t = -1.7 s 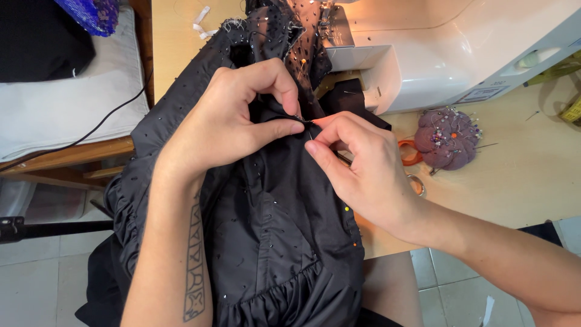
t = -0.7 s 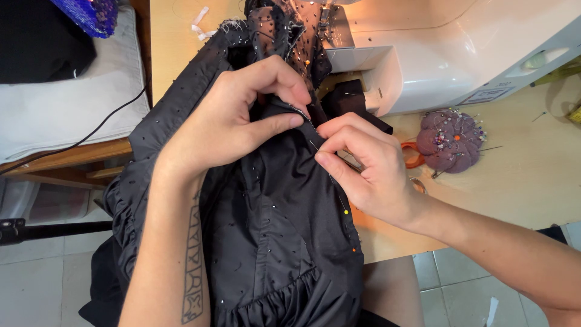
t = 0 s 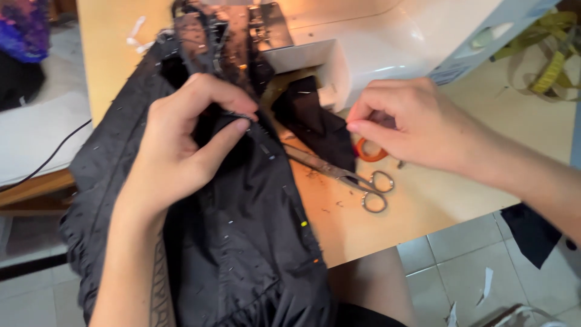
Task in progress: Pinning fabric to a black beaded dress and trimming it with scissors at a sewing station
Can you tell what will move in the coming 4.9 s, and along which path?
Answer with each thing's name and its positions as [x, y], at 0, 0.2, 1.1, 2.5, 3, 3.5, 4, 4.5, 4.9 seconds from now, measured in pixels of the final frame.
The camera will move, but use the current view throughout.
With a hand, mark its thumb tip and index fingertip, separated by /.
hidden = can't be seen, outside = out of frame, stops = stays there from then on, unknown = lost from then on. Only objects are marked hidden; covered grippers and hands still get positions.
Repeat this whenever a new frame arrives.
black beaded dress: [204, 204] [171, 210] [167, 225] [201, 232] [197, 230] [199, 229] [207, 224] stops
white-headed sewing pin: hidden hidden hidden hidden [277, 40] [282, 79] [286, 106] [279, 112] [276, 112]
left hand: [242, 118]/[247, 111] [199, 130]/[208, 129] [185, 121]/[143, 80] [253, 95]/[239, 86] [246, 82]/[233, 79] [265, 104]/[248, 86] [272, 103]/[252, 81] stops
right hand: [354, 125]/[361, 133] [377, 122]/[372, 131] [415, 134]/[425, 131] [287, 65]/[289, 77] [286, 54]/[287, 61] [301, 71]/[306, 82] [306, 121]/[310, 134] [290, 125]/[302, 141] [284, 125]/[295, 140]

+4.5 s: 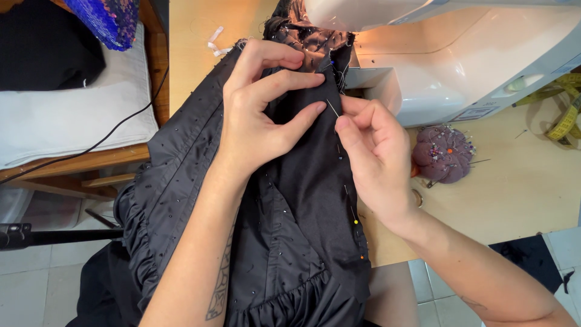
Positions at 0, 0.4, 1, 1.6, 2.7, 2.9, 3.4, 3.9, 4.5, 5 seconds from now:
white-headed sewing pin: [333, 108] [330, 108] [328, 101] [326, 104] [345, 113] [346, 107] [348, 118] [354, 98] [362, 87] [362, 79]
left hand: [325, 99]/[321, 78] [326, 98]/[320, 78] [329, 99]/[320, 75] [324, 96]/[324, 81] [325, 83]/[322, 82] [325, 84]/[322, 70] [314, 77]/[310, 82] [307, 73]/[323, 74] [347, 116]/[342, 79] [342, 116]/[335, 74]
right hand: [342, 120]/[351, 135] [337, 119]/[344, 134] [331, 113]/[337, 128] [330, 115]/[341, 132] [352, 126]/[371, 134] [352, 119]/[375, 129] [360, 128]/[377, 134] [369, 108]/[389, 116] [375, 95]/[389, 106] [375, 86]/[392, 98]

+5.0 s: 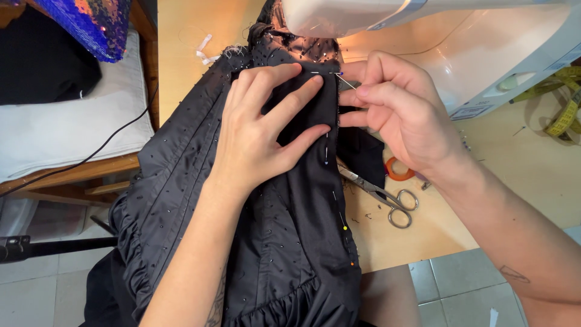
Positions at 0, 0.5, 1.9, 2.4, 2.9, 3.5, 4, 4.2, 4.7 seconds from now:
white-headed sewing pin: [346, 83] [344, 90] [346, 98] [343, 112] [340, 117] [338, 114] hidden hidden hidden
left hand: [328, 121]/[317, 80] [327, 117]/[319, 94] [332, 126]/[332, 91] [332, 125]/[329, 89] [333, 127]/[333, 91] stops
right hand: [359, 90]/[377, 101] [359, 98]/[377, 105] [358, 104]/[376, 113] [355, 117]/[373, 127] [352, 124]/[369, 136] [352, 121]/[367, 135] [338, 111]/[366, 123] [338, 112]/[362, 125] [350, 106]/[339, 105]

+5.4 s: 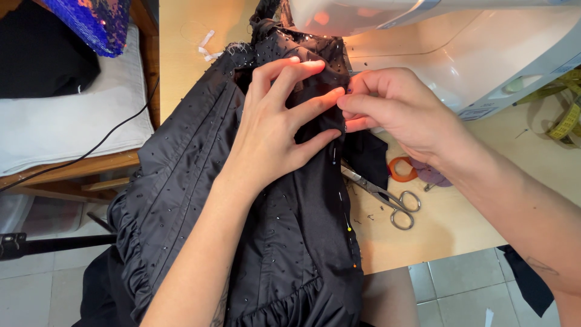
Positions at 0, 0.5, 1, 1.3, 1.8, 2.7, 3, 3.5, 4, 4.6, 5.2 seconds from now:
white-headed sewing pin: hidden [343, 112] [340, 110] [338, 108] [340, 107] [337, 109] [337, 108] [333, 105] [344, 92] [343, 111] [343, 111]
left hand: [340, 129]/[342, 93] [345, 125]/[340, 88] [340, 123]/[341, 85] [336, 122]/[339, 83] [336, 122]/[339, 80] [322, 127]/[330, 80] [326, 125]/[329, 85] [328, 118]/[328, 100] [344, 129]/[336, 79] [338, 135]/[330, 75] [335, 122]/[329, 90]
right hand: [339, 100]/[355, 115] [345, 123]/[354, 127] [340, 127]/[347, 126] [337, 124]/[344, 128] [336, 121]/[341, 125] [333, 122]/[336, 128] [333, 123]/[336, 127] [330, 113]/[335, 119] [337, 105]/[372, 73] [338, 92]/[377, 59] [343, 84]/[364, 50]

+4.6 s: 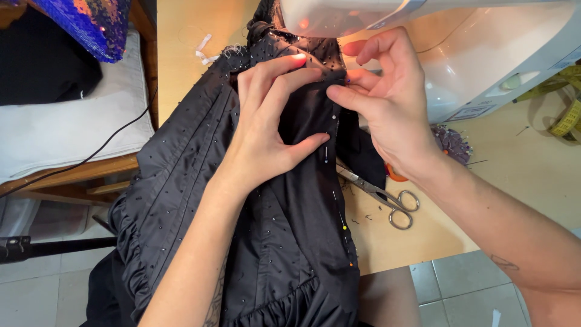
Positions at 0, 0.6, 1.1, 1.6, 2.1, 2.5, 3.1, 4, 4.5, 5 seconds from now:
black beaded dress: [250, 210] [251, 214] [251, 222] [250, 224] [256, 220] [257, 220] [254, 225] [248, 229] [248, 232] [250, 234]
blue-headed sewing pin: [327, 153] [327, 153] [327, 153] [327, 153] [327, 153] [319, 150] [283, 145] hidden hidden [269, 167]
white-headed sewing pin: [333, 109] [333, 109] [333, 109] [333, 109] [333, 109] [304, 110] hidden hidden hidden hidden
left hand: [330, 135]/[319, 76] [325, 123]/[318, 91] [315, 122]/[309, 82] [319, 126]/[302, 81] [328, 142]/[351, 124] [303, 130]/[325, 134] [266, 131]/[282, 127] [246, 149]/[235, 154] [251, 112]/[233, 147] [247, 119]/[259, 91]
right hand: [329, 93]/[367, 59] [332, 85]/[352, 50] [328, 136]/[362, 72] [336, 194]/[345, 137] [335, 206]/[342, 174] [335, 210]/[343, 182] [326, 229]/[329, 196] [321, 232]/[334, 202] [295, 135]/[305, 125] [302, 134]/[315, 138]

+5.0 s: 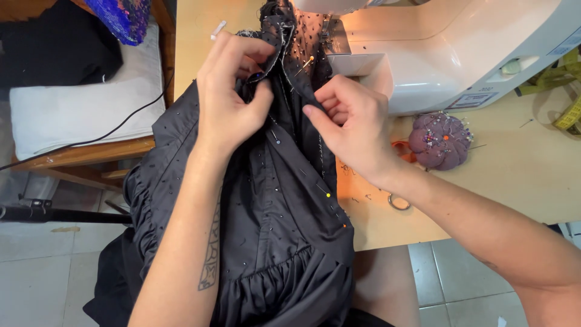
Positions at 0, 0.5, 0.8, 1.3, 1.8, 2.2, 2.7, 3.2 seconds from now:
black beaded dress: [255, 195] [253, 189] [249, 186] [253, 189] [252, 189] [249, 187] [245, 189] [241, 190]
blue-headed sewing pin: [275, 136] [275, 134] [267, 135] [281, 135] [279, 137] [274, 139] [268, 137] [251, 146]
left hand: [257, 87]/[269, 59] [261, 51]/[265, 59] [250, 49]/[244, 61] [266, 56]/[265, 68] [265, 59]/[270, 62] [273, 62]/[261, 73] [253, 53]/[230, 73] [215, 63]/[197, 79]
right hand: [307, 106]/[319, 109] [294, 108]/[303, 114] [275, 122]/[283, 96] [301, 112]/[302, 111] [300, 114]/[298, 116] [295, 115]/[291, 114] [294, 130]/[292, 126] [325, 131]/[321, 130]

